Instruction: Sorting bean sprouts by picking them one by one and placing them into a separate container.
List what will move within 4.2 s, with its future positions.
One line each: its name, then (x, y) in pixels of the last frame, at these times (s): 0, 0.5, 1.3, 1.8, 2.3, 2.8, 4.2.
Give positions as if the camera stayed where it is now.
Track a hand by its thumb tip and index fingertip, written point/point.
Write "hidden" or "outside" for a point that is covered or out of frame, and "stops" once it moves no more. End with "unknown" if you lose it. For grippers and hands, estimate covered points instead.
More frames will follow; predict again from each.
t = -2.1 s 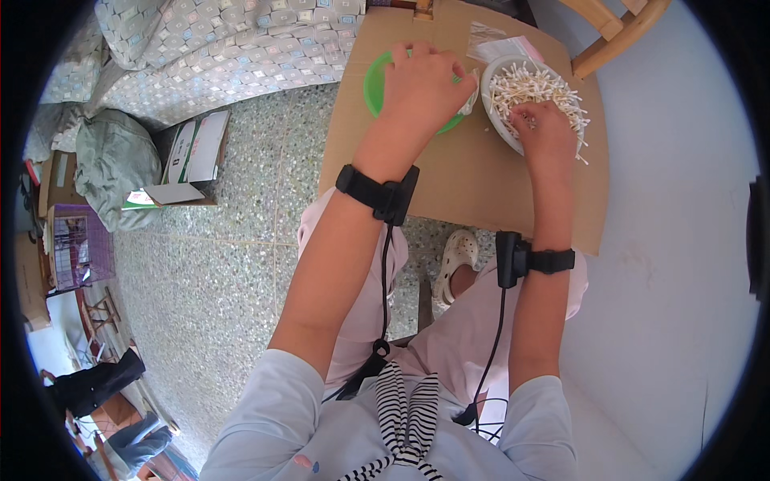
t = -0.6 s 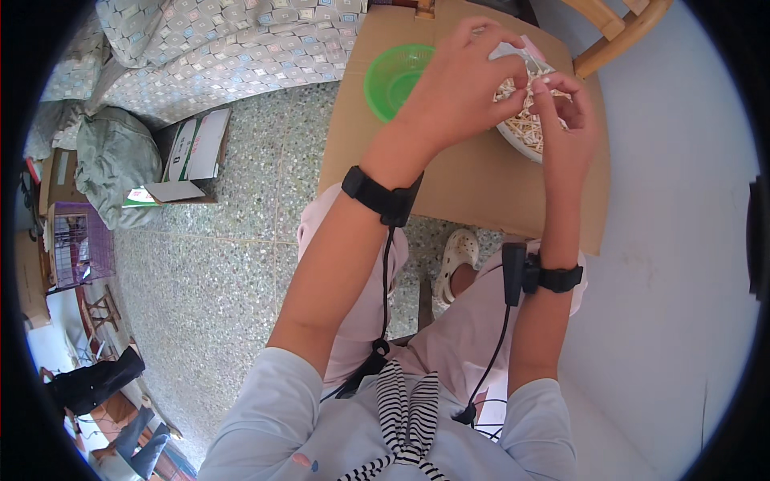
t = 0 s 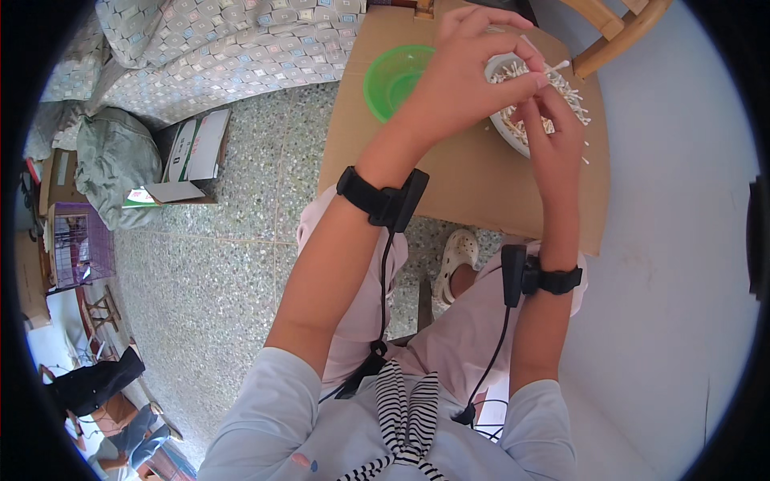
wooden cotton swab: (547, 75) (539, 67) (549, 71) (545, 70) (548, 72) (551, 78) (475, 98)
left hand: (538, 84)/(531, 69) (533, 78)/(525, 63) (517, 65)/(510, 49) (521, 73)/(519, 57) (522, 71)/(520, 58) (524, 74)/(521, 60) (483, 97)/(462, 90)
right hand: (516, 98)/(515, 93) (514, 93)/(514, 87) (556, 86)/(559, 78) (567, 89)/(569, 72) (565, 87)/(568, 71) (554, 88)/(555, 75) (532, 117)/(532, 97)

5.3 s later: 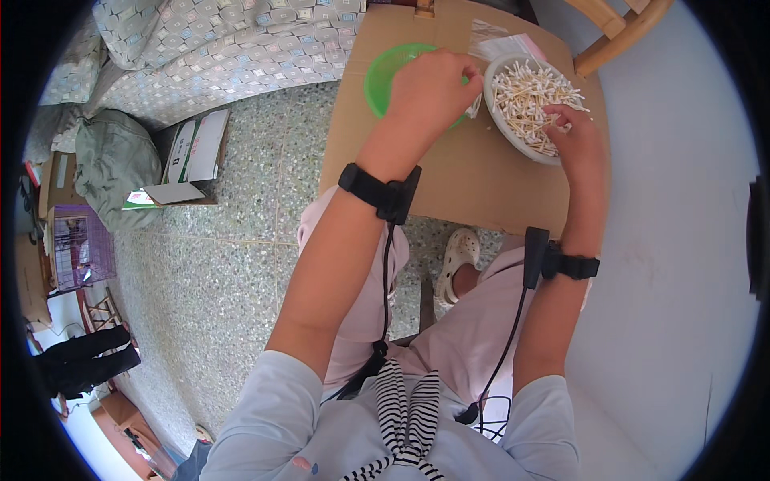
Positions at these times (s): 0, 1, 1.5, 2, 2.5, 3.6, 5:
wooden cotton swab: hidden (550, 85) (534, 83) (512, 84) (542, 79) (557, 79) (539, 95)
left hand: (479, 82)/(465, 78) (535, 106)/(532, 84) (526, 95)/(518, 80) (510, 93)/(511, 77) (532, 83)/(522, 65) (537, 73)/(534, 60) (529, 56)/(524, 46)
right hand: (549, 128)/(547, 112) (568, 78)/(564, 71) (532, 83)/(532, 69) (510, 93)/(514, 79) (548, 91)/(548, 88) (559, 93)/(561, 83) (539, 97)/(541, 92)

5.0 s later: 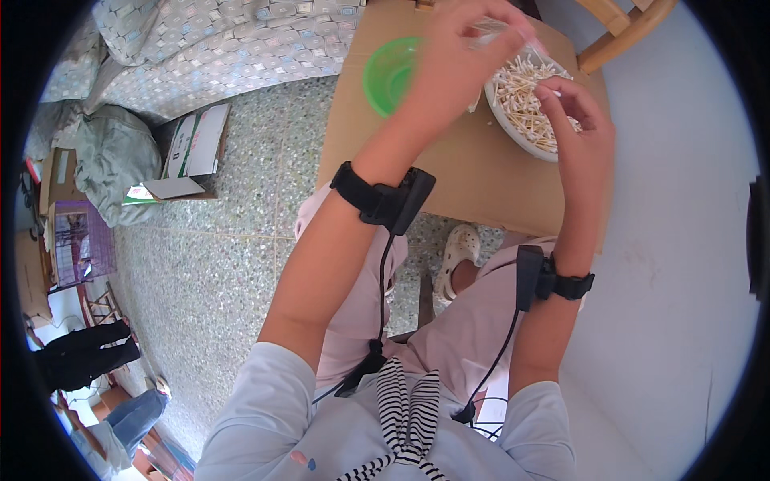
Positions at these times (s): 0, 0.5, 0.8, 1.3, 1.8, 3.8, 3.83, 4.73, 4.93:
wooden cotton swab: (543, 91) (512, 97) (491, 91) hidden hidden hidden hidden hidden hidden
wooden cotton swab: hidden hidden hidden hidden hidden (544, 64) (544, 65) (560, 67) (563, 70)
left hand: (532, 52)/(527, 42) (480, 86)/(460, 81) (476, 87)/(465, 86) (480, 86)/(462, 83) (478, 71)/(452, 69) (541, 75)/(534, 57) (541, 74)/(533, 55) (533, 65)/(538, 51) (535, 66)/(538, 51)
right hand: (542, 93)/(545, 88) (510, 99)/(517, 97) (487, 96)/(491, 91) (530, 113)/(530, 97) (537, 119)/(541, 109) (542, 85)/(542, 74) (540, 85)/(539, 74) (573, 86)/(574, 71) (569, 88)/(572, 75)

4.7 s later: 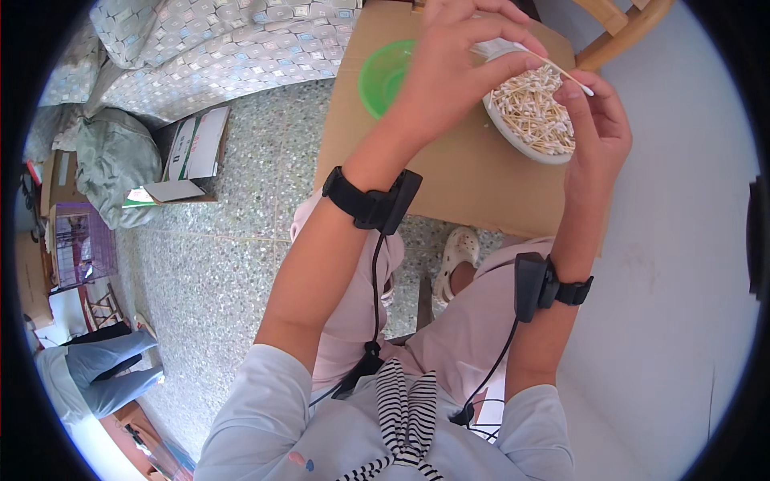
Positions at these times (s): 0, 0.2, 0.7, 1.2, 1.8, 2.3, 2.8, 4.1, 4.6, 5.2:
wooden cotton swab: (555, 67) (557, 70) (558, 71) (527, 98) (480, 85) (467, 89) hidden hidden hidden hidden
wooden cotton swab: hidden hidden hidden hidden hidden hidden hidden (502, 81) (515, 67) (523, 74)
left hand: (527, 66)/(532, 52) (529, 66)/(532, 52) (536, 75)/(534, 57) (474, 75)/(450, 61) (477, 86)/(460, 81) (479, 81)/(457, 82) (482, 70)/(457, 71) (503, 99)/(507, 82) (517, 68)/(509, 53) (524, 82)/(516, 69)
right hand: (567, 86)/(569, 70) (564, 88)/(567, 75) (565, 90)/(570, 75) (532, 102)/(533, 93) (475, 97)/(478, 87) (492, 95)/(488, 79) (515, 123)/(515, 104) (505, 90)/(509, 77) (518, 86)/(511, 84) (500, 94)/(496, 84)

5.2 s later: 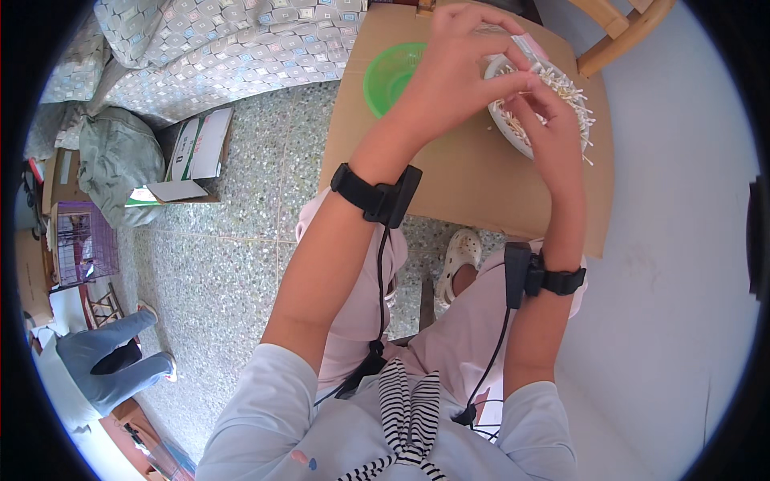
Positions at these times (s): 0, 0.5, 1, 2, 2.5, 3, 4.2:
wooden cotton swab: (529, 78) (538, 67) (541, 72) (481, 89) hidden hidden hidden
wooden cotton swab: hidden hidden hidden hidden hidden (517, 113) (544, 80)
left hand: (531, 86)/(523, 73) (521, 70)/(520, 53) (522, 72)/(519, 60) (486, 84)/(467, 79) (483, 79)/(453, 81) (479, 78)/(460, 73) (524, 88)/(518, 71)
right hand: (506, 97)/(502, 88) (547, 80)/(544, 71) (551, 83)/(548, 73) (498, 94)/(503, 67) (517, 123)/(520, 110) (514, 118)/(519, 107) (556, 91)/(562, 84)

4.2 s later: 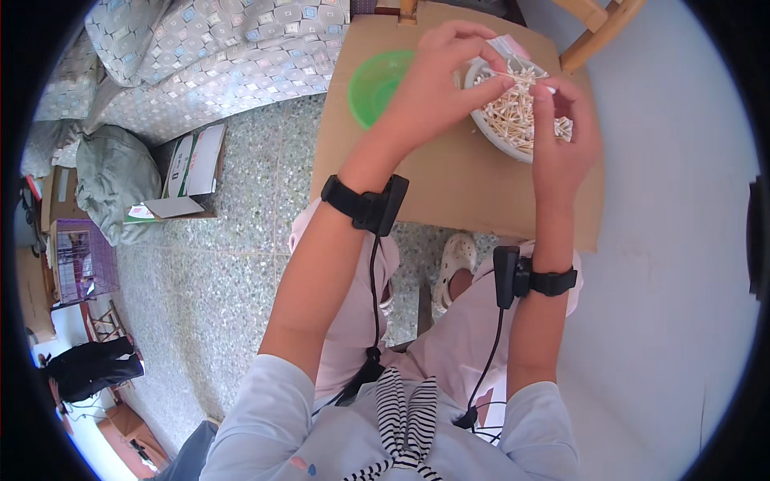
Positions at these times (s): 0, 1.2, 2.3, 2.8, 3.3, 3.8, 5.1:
wooden cotton swab: (523, 81) (511, 79) (516, 75) (525, 82) (515, 89) (465, 95) hidden
left hand: (504, 90)/(497, 73) (494, 84)/(492, 70) (503, 88)/(499, 73) (502, 89)/(498, 76) (455, 83)/(434, 68) (452, 101)/(440, 93) (465, 88)/(435, 95)
right hand: (536, 90)/(542, 83) (521, 93)/(522, 90) (535, 95)/(539, 85) (535, 91)/(545, 72) (518, 97)/(517, 84) (481, 101)/(479, 93) (515, 126)/(515, 106)

